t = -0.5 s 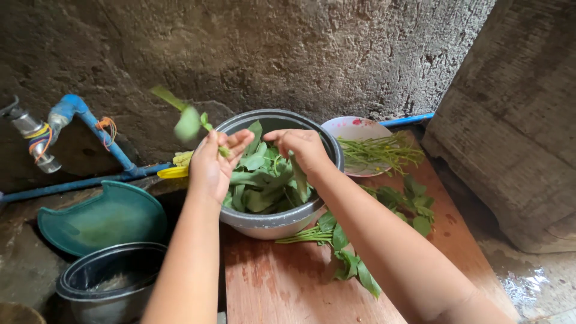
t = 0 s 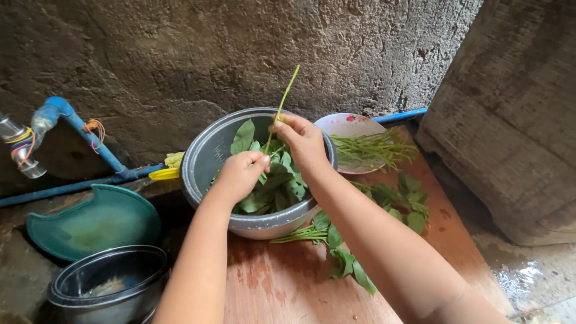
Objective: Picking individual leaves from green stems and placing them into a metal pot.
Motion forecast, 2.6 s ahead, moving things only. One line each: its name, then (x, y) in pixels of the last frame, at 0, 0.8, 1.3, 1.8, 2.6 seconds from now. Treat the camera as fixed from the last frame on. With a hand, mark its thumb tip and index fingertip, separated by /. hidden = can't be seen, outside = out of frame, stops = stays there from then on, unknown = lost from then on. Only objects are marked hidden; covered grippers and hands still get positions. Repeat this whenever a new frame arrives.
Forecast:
green leafy stem: (275, 121) (257, 145) (219, 123) (221, 126) (209, 134)
left hand: (266, 160)/(265, 170) (249, 139)/(252, 142) (226, 132)/(233, 132) (239, 139)/(239, 136) (216, 136)/(217, 128)
right hand: (279, 124)/(274, 118) (265, 145)/(262, 155) (260, 146)/(253, 142) (253, 153)/(253, 153) (275, 145)/(269, 146)

